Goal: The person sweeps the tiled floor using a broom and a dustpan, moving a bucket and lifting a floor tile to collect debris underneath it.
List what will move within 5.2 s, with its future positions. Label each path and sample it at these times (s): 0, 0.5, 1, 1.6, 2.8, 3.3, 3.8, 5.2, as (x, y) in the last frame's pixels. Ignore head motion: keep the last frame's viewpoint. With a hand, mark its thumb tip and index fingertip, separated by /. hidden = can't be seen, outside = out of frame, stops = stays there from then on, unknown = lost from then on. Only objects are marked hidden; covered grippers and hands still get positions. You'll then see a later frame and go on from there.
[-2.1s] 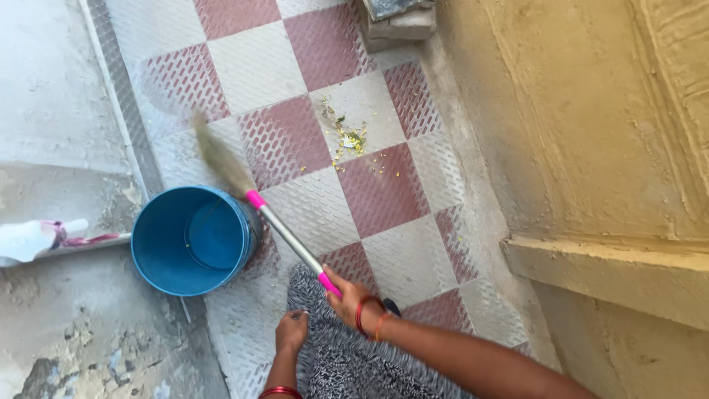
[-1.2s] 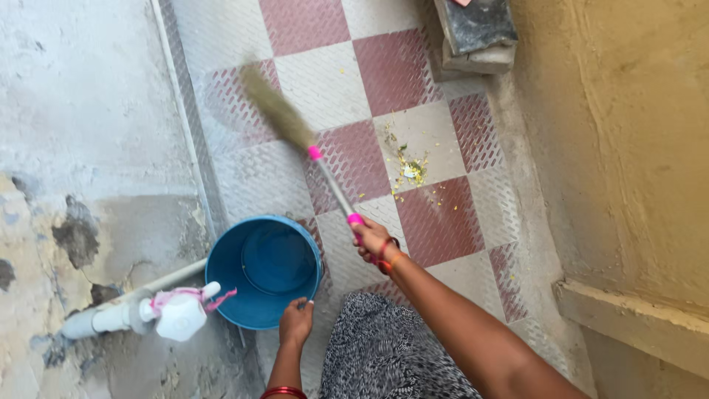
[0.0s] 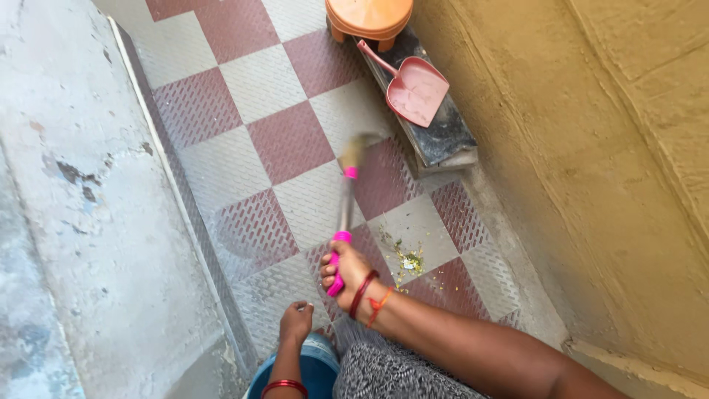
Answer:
grass broom with pink handle: (348, 194) (225, 166) (339, 72) (337, 82) (331, 184) (303, 183) (323, 217) (307, 273)
pink plastic dustpan: (414, 89) (414, 89) (414, 89) (414, 89) (375, 92) (322, 117) (321, 127) (339, 135)
left hand: (311, 303)/(303, 302) (265, 237)/(259, 239) (240, 143)/(236, 144) (340, 49)/(345, 33) (310, 76)/(307, 71) (281, 88)/(276, 89) (296, 91)/(288, 86) (316, 81)/(317, 80)
right hand: (332, 244)/(333, 251) (272, 204)/(284, 208) (316, 101)/(310, 107) (318, 87)/(314, 95) (287, 198)/(270, 209) (253, 199)/(244, 215) (279, 218)/(265, 227) (263, 254)/(261, 266)

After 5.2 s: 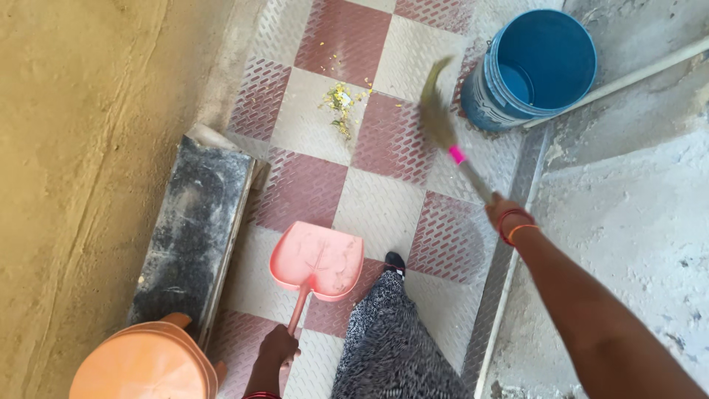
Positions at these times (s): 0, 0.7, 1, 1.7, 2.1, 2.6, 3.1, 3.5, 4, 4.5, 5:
grass broom with pink handle: (459, 157) (439, 71) (440, 64) (439, 107) (393, 67) (450, 91) (421, 169) (470, 122) (418, 198) (404, 136) (384, 161)
pink plastic dustpan: (315, 266) (320, 200) (315, 181) (309, 181) (318, 172) (319, 167) (320, 170) (314, 182) (308, 196) (310, 202) (315, 202)
left hand: (295, 341)/(291, 342) (320, 259)/(316, 274) (306, 247)/(299, 255) (303, 240)/(297, 250) (310, 230)/(302, 239) (309, 223)/(302, 232) (309, 224)/(302, 234) (306, 246)/(300, 255) (300, 257)/(295, 267) (306, 261)/(301, 270) (309, 256)/(301, 264)
right hand: (486, 206)/(493, 198) (482, 132)/(495, 108) (442, 79)/(445, 61) (500, 141)/(487, 119) (447, 91)/(436, 75) (514, 129)/(498, 104) (492, 187)/(470, 170) (536, 166)/(522, 139) (488, 227)/(466, 206) (442, 170)/(445, 151) (408, 200)/(419, 192)

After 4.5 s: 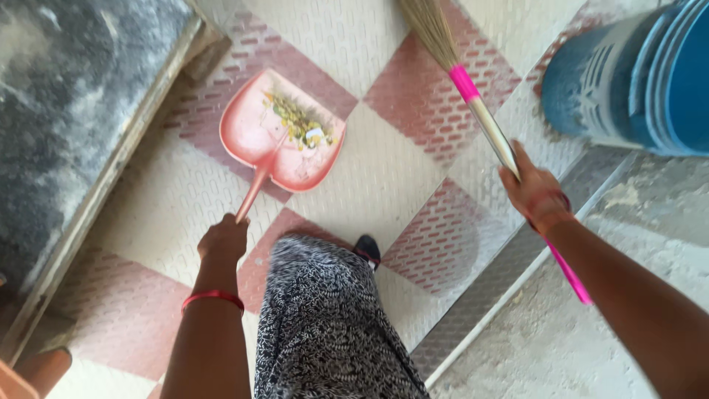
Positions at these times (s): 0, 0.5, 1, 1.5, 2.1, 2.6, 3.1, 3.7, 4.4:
grass broom with pink handle: (468, 91) (417, 117) (397, 184) (470, 228) (418, 262) (424, 198) (485, 224) (423, 314) (387, 291)
pink plastic dustpan: (280, 139) (283, 132) (280, 141) (287, 166) (284, 174) (256, 203) (251, 219) (243, 233) (215, 252)
left hand: (245, 218)/(233, 226) (251, 210)/(235, 216) (254, 209)/(238, 216) (264, 240)/(250, 247) (264, 250)/(251, 256) (236, 287)/(225, 293) (227, 305)/(217, 310) (221, 316)/(210, 320) (195, 343)/(186, 346)
right hand: (501, 172)/(515, 143) (426, 189)/(444, 182) (421, 256)/(416, 224) (463, 290)/(482, 261) (455, 342)/(451, 307) (467, 270)/(459, 232) (533, 315)/(529, 273) (486, 397)/(469, 357) (464, 352)/(438, 317)

